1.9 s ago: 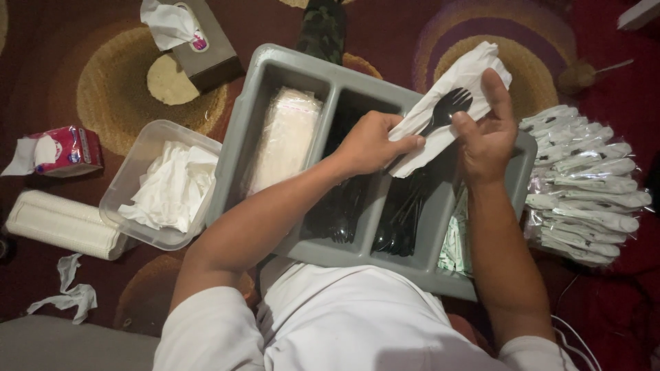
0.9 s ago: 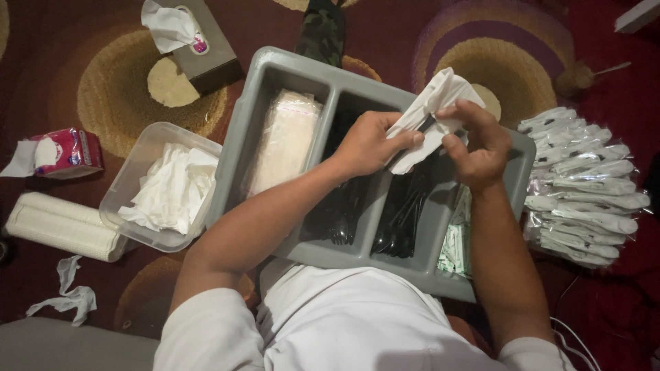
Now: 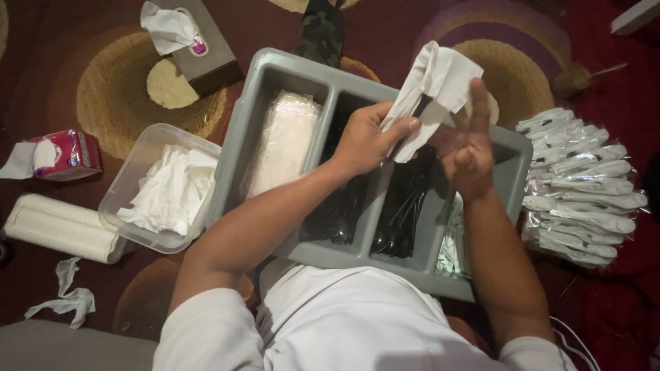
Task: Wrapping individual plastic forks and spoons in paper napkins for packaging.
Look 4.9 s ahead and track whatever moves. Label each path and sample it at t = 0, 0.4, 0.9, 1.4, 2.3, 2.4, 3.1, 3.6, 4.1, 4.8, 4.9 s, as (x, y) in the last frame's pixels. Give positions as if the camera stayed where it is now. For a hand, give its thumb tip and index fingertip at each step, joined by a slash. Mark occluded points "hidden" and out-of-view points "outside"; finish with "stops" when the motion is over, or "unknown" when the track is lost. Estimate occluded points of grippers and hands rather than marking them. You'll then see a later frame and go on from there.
white paper napkin: (431, 97) (432, 105) (430, 104) (407, 130) (408, 131) (408, 131) (402, 133) (403, 135) (399, 140) stops
black plastic fork and spoon: (419, 108) (422, 115) (419, 117) (406, 149) (409, 150) (409, 150) (405, 153) (401, 155) (396, 165) stops
left hand: (423, 126)/(415, 131) (421, 131)/(412, 138) (418, 129)/(408, 131) (389, 97)/(397, 68) (377, 102)/(389, 93) (376, 100)/(387, 92) (390, 105)/(387, 99) (397, 114)/(398, 106) (393, 120)/(403, 110) (392, 122)/(391, 100) (394, 121)/(391, 109)
right hand: (465, 157)/(478, 78) (441, 146)/(440, 96) (435, 145)/(430, 101) (412, 154)/(408, 131) (412, 155)/(410, 134) (412, 153)/(411, 133) (405, 154)/(403, 136) (403, 153)/(403, 137) (393, 159)/(393, 144) (392, 162)/(391, 147) (394, 163)/(393, 149)

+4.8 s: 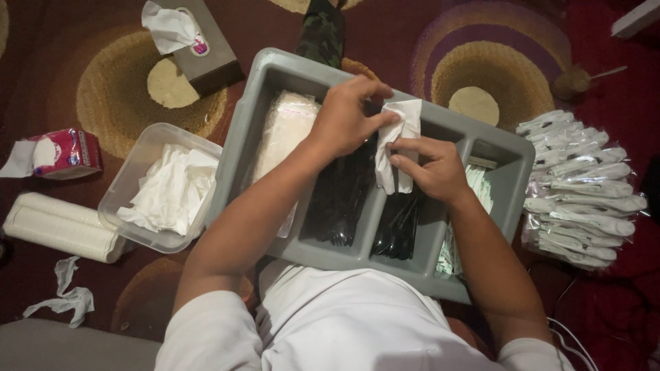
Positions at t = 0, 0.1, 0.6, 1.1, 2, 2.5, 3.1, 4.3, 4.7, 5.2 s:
white paper napkin: (398, 141) (398, 141) (399, 141) (404, 166) (405, 174) (398, 176) (425, 150) (444, 131) (440, 131) (412, 174)
black plastic fork and spoon: (396, 167) (396, 167) (398, 160) (400, 182) (401, 184) (393, 192) (409, 167) (439, 131) (439, 130) (410, 173)
left hand: (392, 121)/(391, 98) (394, 120)/(391, 108) (394, 113)/(391, 115) (404, 141)/(402, 142) (411, 154)/(415, 115) (417, 162)/(417, 120) (416, 159)/(405, 134) (399, 149)/(400, 136) (396, 146)/(396, 138) (373, 157)/(384, 154)
right hand: (392, 161)/(391, 146) (394, 162)/(393, 148) (411, 165)/(411, 132) (421, 133)/(416, 124) (415, 146)/(418, 133) (407, 155)/(414, 142) (441, 123)/(452, 116) (470, 106)/(484, 109) (465, 110)/(479, 112) (432, 190)/(416, 153)

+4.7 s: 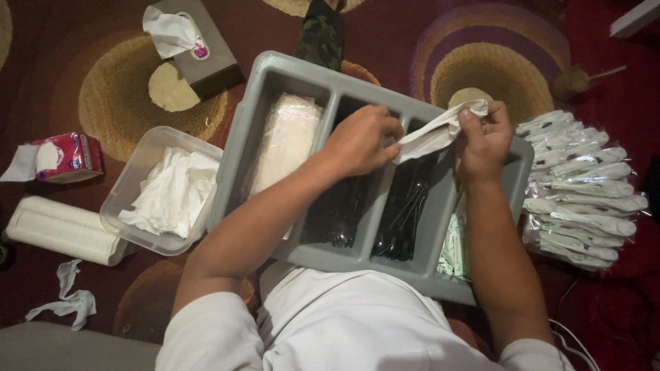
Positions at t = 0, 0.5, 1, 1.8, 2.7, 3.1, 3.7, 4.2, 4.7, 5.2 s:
white paper napkin: (438, 132) (411, 175) (401, 174) (407, 145) (405, 147) (404, 152) (404, 162) (411, 157) (414, 169) (408, 170)
black plastic fork and spoon: (437, 131) (409, 174) (406, 175) (412, 149) (408, 151) (407, 155) (405, 161) (411, 156) (410, 161) (405, 166)
left hand: (395, 147)/(396, 139) (373, 158)/(384, 155) (370, 138)/(376, 131) (383, 119)/(384, 108) (383, 114)/(384, 113) (381, 119)/(385, 117) (388, 135)/(392, 122) (380, 133)/(382, 131) (390, 129)/(385, 132) (393, 135)/(382, 131)
right hand: (464, 111)/(478, 113) (431, 191)/(415, 154) (418, 201)/(392, 159) (419, 180)/(405, 130) (413, 179)/(401, 132) (412, 183)/(398, 135) (411, 187)/(397, 144) (416, 187)/(400, 143) (411, 189)/(400, 139) (411, 189)/(399, 143)

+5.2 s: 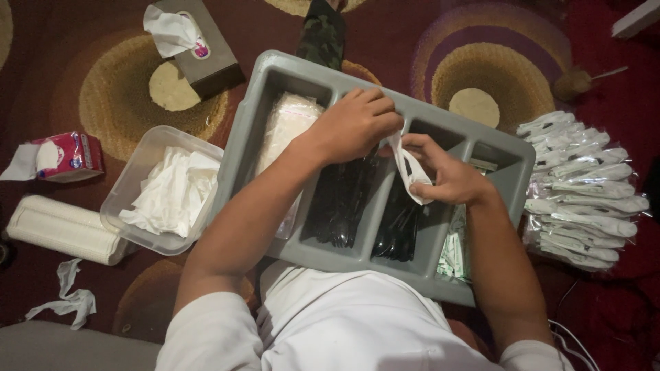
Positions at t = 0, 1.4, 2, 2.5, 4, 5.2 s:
left hand: (396, 135)/(385, 131) (380, 151)/(389, 147) (372, 159)/(371, 158) (382, 158)/(369, 160) (380, 158)/(376, 158) (372, 159)/(365, 165)
right hand: (413, 190)/(401, 143) (407, 192)/(393, 146) (418, 195)/(389, 159) (419, 193)/(390, 160) (421, 193)/(392, 158) (433, 168)/(428, 158)

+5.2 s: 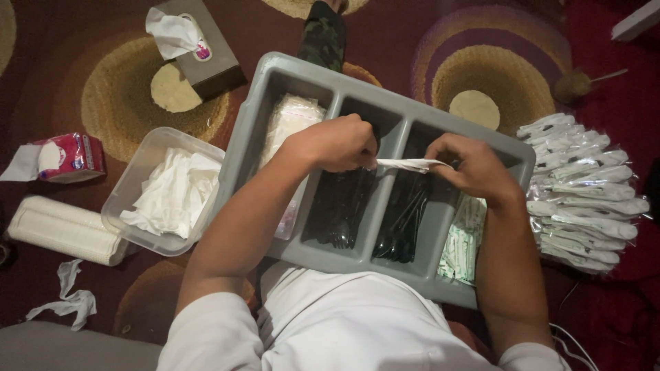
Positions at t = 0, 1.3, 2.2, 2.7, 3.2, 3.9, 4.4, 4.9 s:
white paper napkin: (410, 165) (429, 100) (431, 92) (425, 97) (425, 98) (427, 99) (430, 99) (439, 98)
green and white wrapped toothpick: hidden hidden hidden hidden hidden hidden (496, 195) (508, 146)
left hand: (371, 159)/(364, 165) (379, 128)/(377, 135) (381, 124)/(374, 129) (379, 126)/(373, 131) (379, 126)/(373, 131) (379, 126)/(375, 135) (381, 125)/(376, 135) (389, 127)/(383, 140)
right hand: (432, 169)/(427, 158) (495, 119)/(501, 111) (456, 185)/(460, 180) (462, 184)/(459, 180) (467, 188)/(466, 185) (481, 198)/(473, 185) (489, 191)/(493, 191) (503, 156)/(515, 146)

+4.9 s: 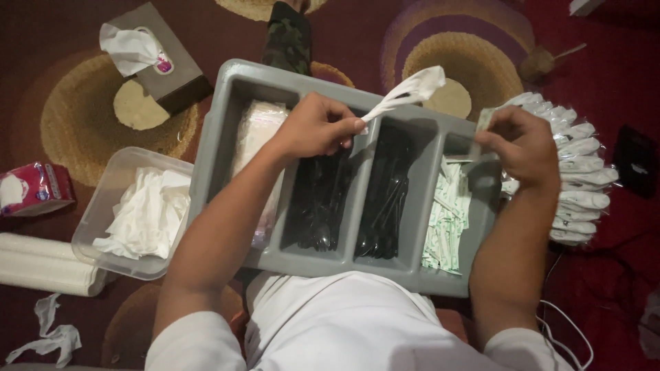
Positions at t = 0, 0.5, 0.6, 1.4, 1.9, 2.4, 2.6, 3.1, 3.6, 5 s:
white paper napkin: (405, 93) (425, 88) (431, 88) (427, 96) (427, 99) (426, 81) (426, 83) (422, 86) (419, 87) (475, 81)
green and white wrapped toothpick: (481, 132) (406, 127) (406, 127) (405, 126) (408, 115) (403, 107) (403, 110) (399, 112) (397, 112) (445, 106)
left hand: (361, 126)/(356, 139) (381, 133)/(386, 138) (383, 135)/(390, 138) (384, 142)/(399, 141) (383, 142)/(385, 144) (383, 136)/(388, 138) (383, 137)/(388, 137) (381, 136)/(384, 141) (380, 140)/(381, 139) (268, 123)/(261, 111)
right hand: (477, 142)/(487, 131) (405, 122)/(410, 120) (406, 122)/(410, 119) (408, 125)/(421, 125) (401, 127)/(423, 120) (398, 130)/(402, 98) (397, 129)/(406, 101) (391, 131)/(408, 109) (392, 133)/(418, 102) (445, 113)/(474, 89)

